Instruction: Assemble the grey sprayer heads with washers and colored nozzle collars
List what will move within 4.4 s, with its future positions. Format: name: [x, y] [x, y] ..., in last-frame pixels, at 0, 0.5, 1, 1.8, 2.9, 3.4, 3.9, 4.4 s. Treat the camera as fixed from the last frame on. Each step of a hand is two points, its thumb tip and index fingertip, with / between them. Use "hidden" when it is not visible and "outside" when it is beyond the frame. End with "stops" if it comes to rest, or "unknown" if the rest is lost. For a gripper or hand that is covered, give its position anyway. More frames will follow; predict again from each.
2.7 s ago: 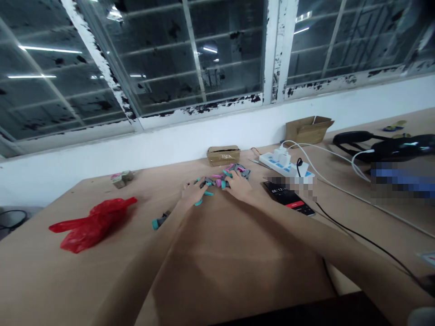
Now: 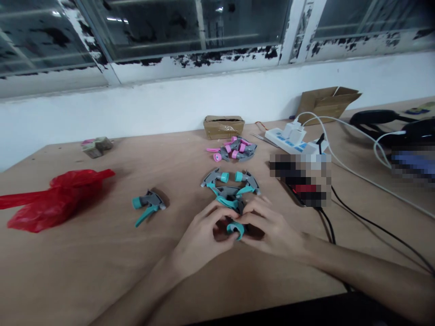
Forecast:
grey sprayer head with teal collar and trigger: [237, 226] [236, 227] [234, 230] [237, 228] [238, 219] [253, 211] [274, 237] [277, 237]
small white washer: hidden hidden hidden hidden hidden [217, 208] [228, 225] [227, 224]
left hand: [233, 233]/[240, 222] [231, 234]/[237, 223] [230, 235]/[238, 226] [227, 238]/[238, 222] [217, 221]/[217, 231] [211, 210]/[212, 219] [220, 222]/[215, 231] [229, 225]/[227, 222]
right hand: [241, 230]/[238, 227] [240, 232]/[237, 227] [239, 234]/[235, 228] [238, 233]/[237, 231] [236, 223]/[239, 218] [252, 225]/[250, 209] [272, 260]/[265, 238] [276, 261]/[262, 222]

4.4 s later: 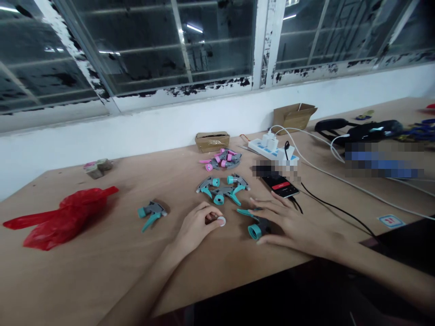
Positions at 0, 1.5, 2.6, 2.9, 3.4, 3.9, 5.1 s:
grey sprayer head with teal collar and trigger: [260, 224] [234, 201] [233, 208] stops
small white washer: [222, 221] [219, 207] [232, 213] [233, 216] stops
left hand: [223, 221]/[221, 219] [215, 211]/[217, 208] [232, 226]/[236, 220] [235, 230]/[236, 220] [235, 231]/[238, 219] [232, 228]/[236, 221] [229, 226]/[231, 216]
right hand: [261, 242]/[247, 214] [228, 223]/[232, 207] [227, 227]/[230, 213] [227, 229]/[228, 215] [227, 226]/[229, 216] [229, 227]/[231, 216] [231, 222]/[229, 212]

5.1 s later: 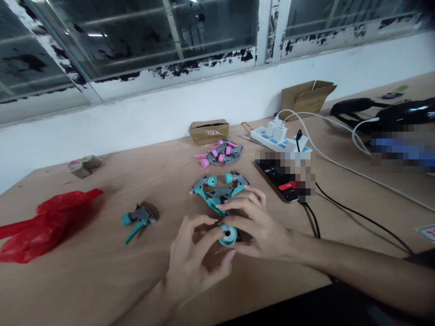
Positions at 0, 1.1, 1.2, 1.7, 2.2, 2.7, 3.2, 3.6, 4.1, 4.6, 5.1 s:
grey sprayer head with teal collar and trigger: [228, 231] [216, 231] [211, 237] [139, 209] [142, 211] [143, 207] stops
grey sprayer head with teal collar and trigger: [220, 194] [220, 194] [220, 194] [220, 194] [220, 194] [220, 194] [212, 202] [229, 216] [229, 212] [229, 204] [232, 206]
small white washer: [228, 235] [216, 234] [208, 240] hidden hidden hidden hidden hidden hidden hidden hidden
small white washer: hidden hidden hidden hidden hidden hidden [205, 200] [222, 213] [222, 212] hidden hidden
left hand: [224, 245]/[225, 234] [217, 243]/[220, 229] [209, 249]/[213, 230] [133, 225]/[133, 213] [141, 219]/[138, 210] [198, 212]/[195, 201] [212, 205]/[208, 197] [225, 220]/[219, 217] [223, 219]/[225, 212] [220, 213]/[218, 205] [219, 218]/[227, 209]
right hand: [226, 241]/[223, 227] [222, 246]/[217, 226] [219, 254]/[212, 223] [220, 233]/[220, 213] [221, 230]/[223, 212] [224, 222]/[226, 197] [225, 235]/[221, 188] [226, 229]/[213, 201] [229, 215]/[214, 202] [230, 193]/[227, 197] [231, 207]/[225, 198]

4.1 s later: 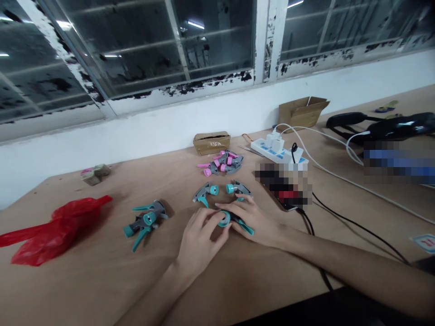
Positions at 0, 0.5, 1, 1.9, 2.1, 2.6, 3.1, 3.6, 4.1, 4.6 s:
left hand: [225, 225]/[227, 218] [222, 219]/[220, 212] [221, 224]/[229, 216] [218, 221]/[225, 218] [218, 222]/[225, 218] [215, 220]/[224, 218] [216, 221]/[224, 218] [217, 219]/[224, 216] [216, 218]/[223, 216] [224, 226]/[228, 223]
right hand: [230, 222]/[217, 209] [232, 201]/[228, 204] [232, 213]/[227, 205] [229, 215]/[224, 207] [230, 215]/[226, 206] [229, 218]/[228, 211] [231, 218]/[227, 207] [229, 216]/[231, 209] [230, 214]/[230, 209] [231, 219]/[222, 210]

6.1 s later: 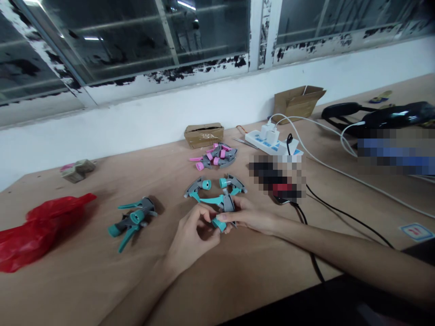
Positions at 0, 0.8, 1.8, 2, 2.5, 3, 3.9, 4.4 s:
grey sprayer head with teal collar and trigger: [226, 210] [225, 208] [225, 204] [234, 194] [229, 202] [225, 207] [227, 202] [227, 202]
small white washer: hidden hidden hidden [203, 207] [213, 217] [212, 220] [206, 209] [207, 211]
left hand: [215, 229]/[209, 226] [212, 227]/[210, 226] [211, 223]/[213, 229] [201, 216]/[202, 222] [209, 221]/[211, 228] [212, 222]/[210, 218] [207, 212]/[210, 213] [209, 211]/[210, 213]
right hand: [219, 221]/[216, 211] [217, 217]/[218, 210] [218, 213]/[220, 203] [224, 198]/[228, 194] [221, 206]/[221, 201] [219, 223]/[220, 205] [222, 209]/[221, 198] [222, 207]/[220, 200]

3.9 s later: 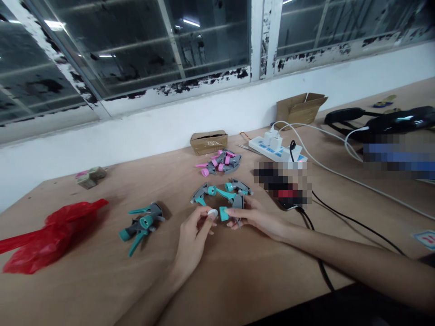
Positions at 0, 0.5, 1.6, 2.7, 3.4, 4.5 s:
grey sprayer head with teal collar and trigger: [233, 207] [233, 207] [229, 213] [231, 212] [229, 215] [230, 218]
left hand: [214, 216]/[216, 218] [215, 216]/[216, 218] [216, 220]/[220, 219] [219, 223]/[219, 223] [220, 225]/[220, 227] [217, 229]/[218, 228]
right hand: [229, 213]/[227, 203] [228, 212]/[226, 205] [224, 227]/[217, 212] [225, 226]/[219, 211] [224, 231]/[218, 215] [226, 235]/[219, 218]

